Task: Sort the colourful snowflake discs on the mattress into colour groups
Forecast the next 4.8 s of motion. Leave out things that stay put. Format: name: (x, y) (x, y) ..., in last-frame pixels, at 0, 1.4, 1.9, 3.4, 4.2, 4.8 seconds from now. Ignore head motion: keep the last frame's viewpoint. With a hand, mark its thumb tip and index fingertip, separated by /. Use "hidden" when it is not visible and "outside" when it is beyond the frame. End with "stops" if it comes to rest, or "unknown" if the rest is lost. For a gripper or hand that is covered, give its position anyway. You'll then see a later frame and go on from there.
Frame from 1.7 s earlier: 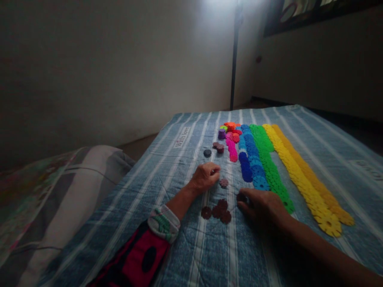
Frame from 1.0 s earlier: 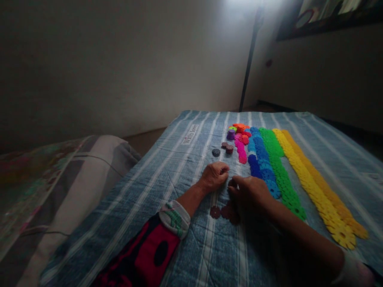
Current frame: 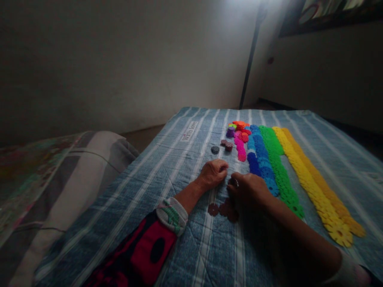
right hand: (231, 184)/(234, 184) (238, 220)/(224, 213) (239, 218)/(225, 213) unknown

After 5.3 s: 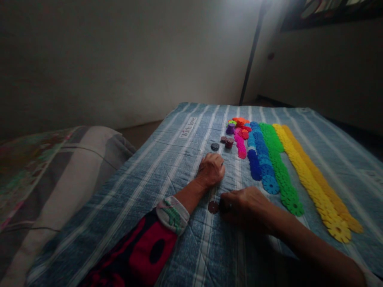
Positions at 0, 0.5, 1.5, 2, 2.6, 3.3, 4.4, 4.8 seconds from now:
brown snowflake disc: (224, 203) (224, 204) (231, 161) (234, 145) (228, 142) hidden hidden hidden
brown snowflake disc: (223, 207) (224, 207) (231, 162) (234, 146) (228, 143) hidden hidden hidden
brown snowflake disc: (213, 207) (213, 207) (212, 205) (234, 147) (228, 143) hidden hidden hidden
left hand: (223, 167)/(223, 166) (222, 166)/(223, 166) (222, 166)/(222, 166) (222, 167)/(223, 167) (222, 167)/(223, 167) (219, 166)/(222, 166) (238, 165)/(241, 161) (240, 165)/(245, 159)
right hand: (227, 212)/(227, 210) (224, 211)/(227, 208) (214, 210)/(216, 208) (233, 149)/(234, 148) (227, 141)/(230, 138) (235, 221)/(234, 226) (235, 220)/(230, 217) (233, 219)/(231, 219)

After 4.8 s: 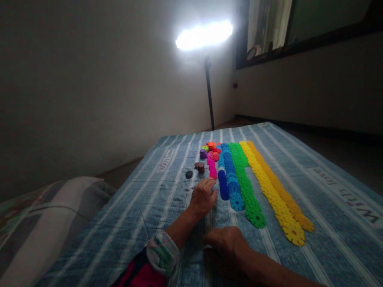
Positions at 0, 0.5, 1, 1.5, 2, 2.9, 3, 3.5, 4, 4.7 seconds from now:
mass of colourful snowflake discs: (242, 179) (242, 179) (241, 180) (233, 180) (220, 186) (221, 189) (219, 191) (206, 187) (207, 192) (210, 193)
left hand: (214, 190)/(218, 183) (195, 179)/(189, 170) (210, 174)/(201, 164) (221, 174)/(214, 164) (217, 161)/(217, 158) (219, 211)/(212, 178) (218, 204)/(214, 174) (200, 167)/(205, 163) (202, 153)/(201, 149) (217, 151)/(216, 151)
right hand: (210, 253)/(208, 254) (260, 174)/(266, 163) (252, 179)/(260, 172) (234, 170)/(239, 165) (212, 161)/(212, 159) (241, 231)/(239, 197) (226, 221)/(224, 187) (191, 188)/(194, 165) (231, 160)/(237, 147) (215, 153)/(220, 150)

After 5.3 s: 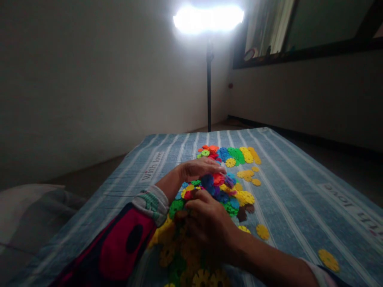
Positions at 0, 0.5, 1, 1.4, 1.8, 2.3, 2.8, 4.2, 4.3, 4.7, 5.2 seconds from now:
mass of colourful snowflake discs: (212, 207) (216, 212) (225, 204) (220, 209) (211, 222) (206, 238) (212, 235) (208, 218) (206, 225) (207, 240) (209, 228)
left hand: (226, 170)/(225, 173) (206, 151)/(203, 148) unknown
right hand: (188, 221)/(180, 218) (244, 149)/(250, 144) (230, 149)/(235, 148) (221, 151)/(221, 156) (214, 154)/(215, 151) (204, 172)/(205, 161) (218, 173)/(216, 168) (209, 168)/(207, 169) (206, 174)/(204, 174) (205, 212)/(196, 206) (289, 260)/(284, 217)

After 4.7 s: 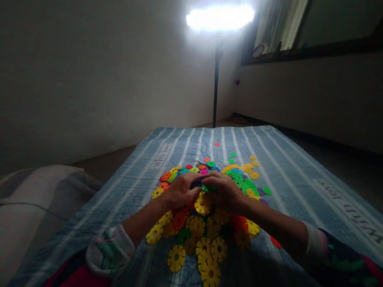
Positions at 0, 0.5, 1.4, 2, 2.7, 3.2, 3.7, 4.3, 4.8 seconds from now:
mass of colourful snowflake discs: (208, 214) (210, 208) (206, 207) (202, 210) (199, 216) (203, 220) (200, 220) (195, 225) (199, 218)
left hand: (201, 188)/(208, 181) (190, 269)/(195, 222) (201, 238)/(200, 209) (196, 231)/(197, 208) (192, 193)/(193, 178) (188, 203)/(185, 178) unknown
right hand: (207, 192)/(200, 187) (276, 237)/(276, 204) (225, 161)/(235, 166) (216, 163)/(222, 166) (195, 180)/(195, 169) (254, 255)/(243, 206) (206, 200)/(212, 167) (205, 170)/(207, 158) (198, 171)/(202, 163)

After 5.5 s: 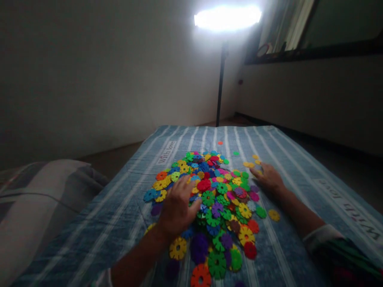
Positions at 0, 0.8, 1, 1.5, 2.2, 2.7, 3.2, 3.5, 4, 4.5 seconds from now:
mass of colourful snowflake discs: (206, 206) (198, 204) (195, 205) (192, 197) (183, 206) (184, 207) (186, 195) (186, 201) (181, 205) (182, 204)
left hand: (199, 200)/(200, 184) (277, 242)/(276, 234) (278, 236)/(276, 227) (236, 216)/(234, 216) (218, 236)/(216, 234) (223, 260)/(219, 243) (207, 203)/(206, 196) (221, 216)/(219, 209) (236, 241)/(240, 233) (221, 225)/(222, 234)
right hand: (245, 170)/(250, 164) (215, 157)/(213, 156) (217, 150)/(216, 151) (210, 144)/(211, 149) (201, 181)/(193, 170) (201, 178)/(194, 169) (222, 187)/(221, 180) (228, 186)/(226, 177) (217, 193)/(210, 185) (232, 186)/(229, 183)

